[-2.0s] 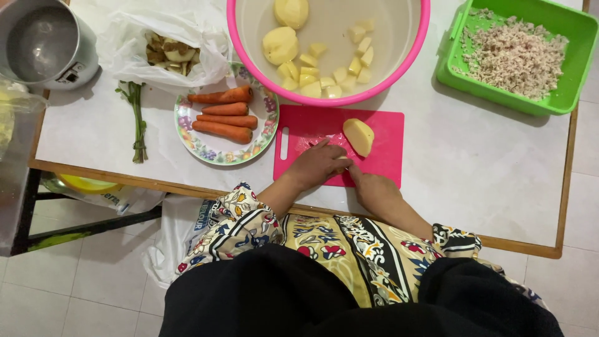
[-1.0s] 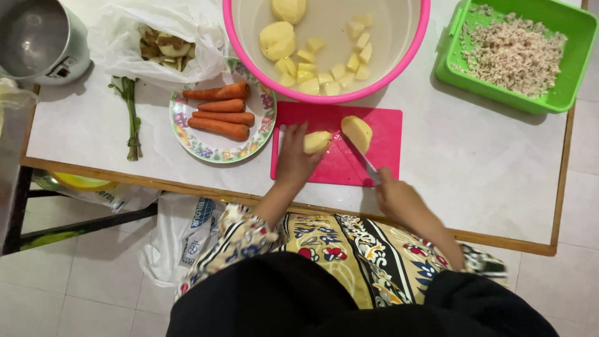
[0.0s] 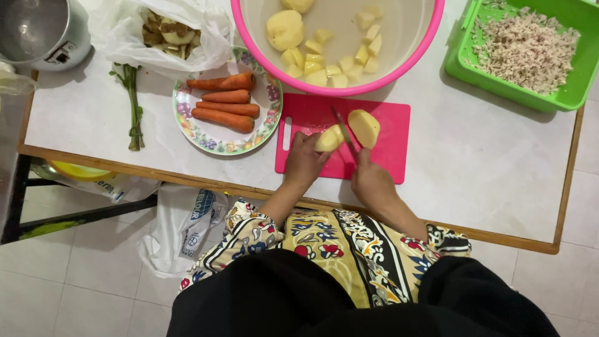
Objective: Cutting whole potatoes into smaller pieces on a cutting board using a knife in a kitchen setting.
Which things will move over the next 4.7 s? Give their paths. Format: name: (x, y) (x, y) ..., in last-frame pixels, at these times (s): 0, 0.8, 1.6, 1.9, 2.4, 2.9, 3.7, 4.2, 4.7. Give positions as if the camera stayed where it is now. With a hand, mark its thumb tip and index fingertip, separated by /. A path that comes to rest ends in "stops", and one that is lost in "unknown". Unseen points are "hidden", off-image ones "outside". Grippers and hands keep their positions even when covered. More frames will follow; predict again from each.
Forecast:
kitchen knife: (347, 137) (336, 142) (338, 148) (344, 155) (344, 156) (344, 156) (371, 161) (375, 155) (399, 140)
peeled potato half: (329, 139) (331, 138) (337, 134) (341, 137) (341, 136) (340, 136) (336, 130) (334, 133) hidden
left hand: (328, 155)/(319, 134) (328, 155)/(320, 136) (334, 151)/(351, 135) (333, 154)/(354, 147) (341, 160)/(352, 148) (343, 167)/(354, 148) (345, 141)/(328, 122) (329, 117)/(331, 125) (334, 61)/(325, 53)
right hand: (356, 174)/(358, 163) (356, 180)/(355, 167) (352, 170)/(350, 160) (357, 175)/(353, 168) (360, 176)/(355, 168) (363, 178)/(356, 168) (389, 186)/(392, 183) (392, 186)/(395, 181) (407, 170)/(409, 169)

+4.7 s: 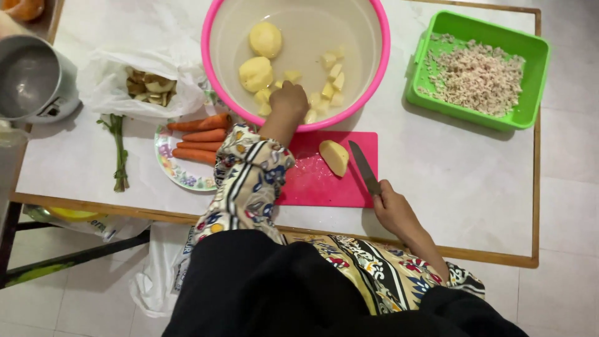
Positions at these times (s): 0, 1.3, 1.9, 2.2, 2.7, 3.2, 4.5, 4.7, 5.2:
kitchen knife: (365, 170) (318, 180) (312, 176) (307, 172) (325, 175) (345, 178) (317, 177) (314, 172) (323, 184)
peeled potato half: (334, 157) (311, 173) (309, 172) (310, 172) (318, 173) (309, 172) (311, 172) (311, 172) (313, 167)
left hand: (304, 100)/(295, 94) (310, 177)/(296, 169) (308, 178)/(295, 170) (309, 180)/(296, 170) (313, 190)/(326, 181) (318, 189)/(301, 152) (306, 190)/(303, 172) (305, 189)/(302, 172) (305, 186)/(321, 174)
right hand: (375, 198)/(377, 197) (344, 209)/(340, 201) (335, 197)/(332, 193) (333, 197)/(330, 190) (333, 201)/(330, 191) (362, 217)/(362, 202) (337, 207)/(334, 199) (332, 200)/(330, 194) (337, 204)/(333, 196)

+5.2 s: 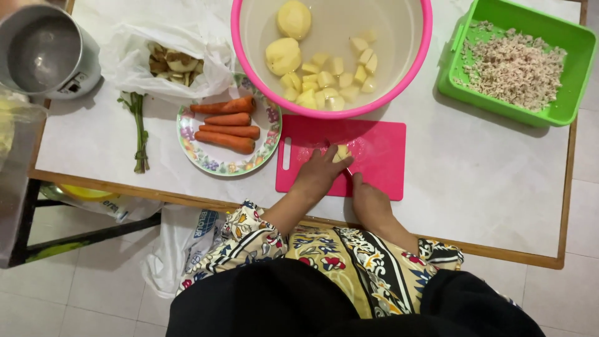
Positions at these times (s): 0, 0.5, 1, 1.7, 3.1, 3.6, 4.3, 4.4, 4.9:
kitchen knife: (349, 171) (350, 174) (335, 166) (332, 168) (344, 170) (407, 190) (411, 183) (410, 186) (394, 183)
left hand: (331, 173)/(349, 161) (330, 175)/(349, 158) (329, 177)/(319, 160) (329, 176)/(331, 144) (338, 181)/(327, 137) (359, 160)/(348, 142) (368, 57)/(351, 49) (365, 80)/(363, 51) (342, 46)/(344, 47)
right hand: (363, 192)/(358, 183) (367, 201)/(363, 192) (355, 204)/(353, 192) (347, 193)/(344, 184) (367, 200)/(364, 193) (419, 223)/(421, 218) (416, 211)/(417, 207) (413, 215)/(416, 212) (393, 209)/(397, 210)

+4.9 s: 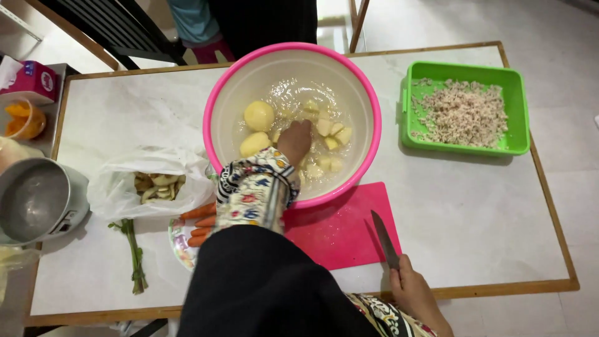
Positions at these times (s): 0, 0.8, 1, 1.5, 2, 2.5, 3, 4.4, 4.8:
kitchen knife: (387, 243) (380, 243) (383, 248) (378, 246) (388, 250) (392, 260) (415, 235) (399, 215) (408, 233)
large peeled potato: (256, 145) (256, 145) (256, 145) (256, 145) (256, 145) (256, 145) (256, 145) (276, 136) (324, 192)
left hand: (304, 133)/(307, 131) (342, 136)/(333, 116) (341, 123)/(333, 130) (334, 177)/(318, 153) (304, 186)/(300, 151) (292, 183)/(290, 166) (321, 143)/(325, 136) (287, 152)/(274, 124) (321, 190)/(306, 181)
right hand: (393, 271)/(397, 271) (386, 271)/(390, 270) (388, 274)/(394, 274) (384, 273)/(388, 270) (392, 281)/(395, 274) (395, 292)/(397, 283) (424, 262)/(428, 260) (418, 240)/(421, 237) (416, 260)/(410, 255)

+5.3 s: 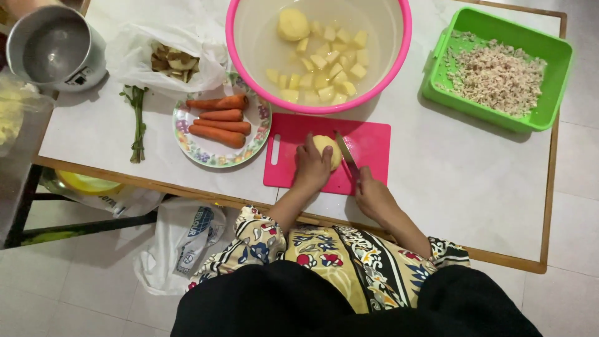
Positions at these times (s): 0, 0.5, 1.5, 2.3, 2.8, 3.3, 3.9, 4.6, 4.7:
kitchen knife: (347, 156) (329, 158) (315, 146) (335, 162) (331, 162) (328, 151) (328, 148) (319, 160) (319, 158)
large peeled potato: (325, 153) (321, 155) (320, 152) (324, 153) (323, 152) (313, 156) (306, 153) stops
left hand: (330, 148)/(310, 135) (322, 155)/(305, 146) (321, 159)/(303, 145) (326, 130)/(318, 124) (326, 125)/(316, 119) (330, 165)/(304, 146) (309, 170)/(318, 158) (310, 158)/(295, 147) (311, 159)/(296, 147)
right hand: (358, 187)/(360, 180) (346, 194)/(344, 183) (330, 177)/(332, 173) (343, 178)/(352, 180) (342, 179)/(348, 179) (337, 172)/(347, 175) (338, 175)/(343, 176) (337, 189)/(343, 185) (342, 188)/(345, 184)

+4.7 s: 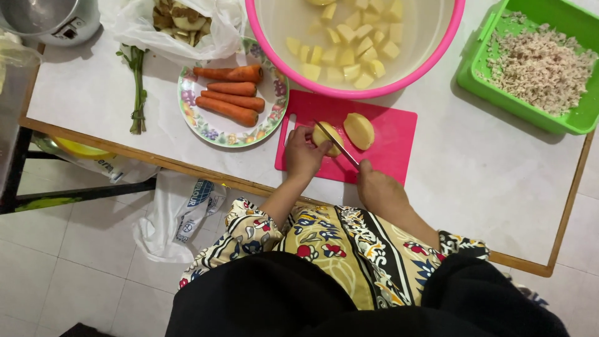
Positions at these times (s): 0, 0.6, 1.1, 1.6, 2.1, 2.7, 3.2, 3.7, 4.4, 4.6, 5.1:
kitchen knife: (340, 147) (325, 135) (324, 134) (342, 154) (367, 150) (354, 146) (345, 147) (336, 136) (333, 144) stops
left hand: (329, 145)/(314, 131) (328, 147)/(312, 133) (329, 148)/(314, 132) (321, 154)/(345, 131) (328, 162)/(324, 128) (331, 160)/(325, 134) (330, 158)/(326, 137) (331, 158)/(327, 138) (328, 161)/(321, 140) stops
right hand: (363, 182)/(365, 177) (354, 167)/(352, 161) (352, 164)/(349, 160) (358, 176)/(356, 171) (382, 189)/(384, 179) (362, 182)/(367, 171) (365, 183)/(363, 174) (355, 164)/(352, 157) (354, 182)/(352, 170) (354, 183)/(353, 170) (351, 186)/(350, 175)

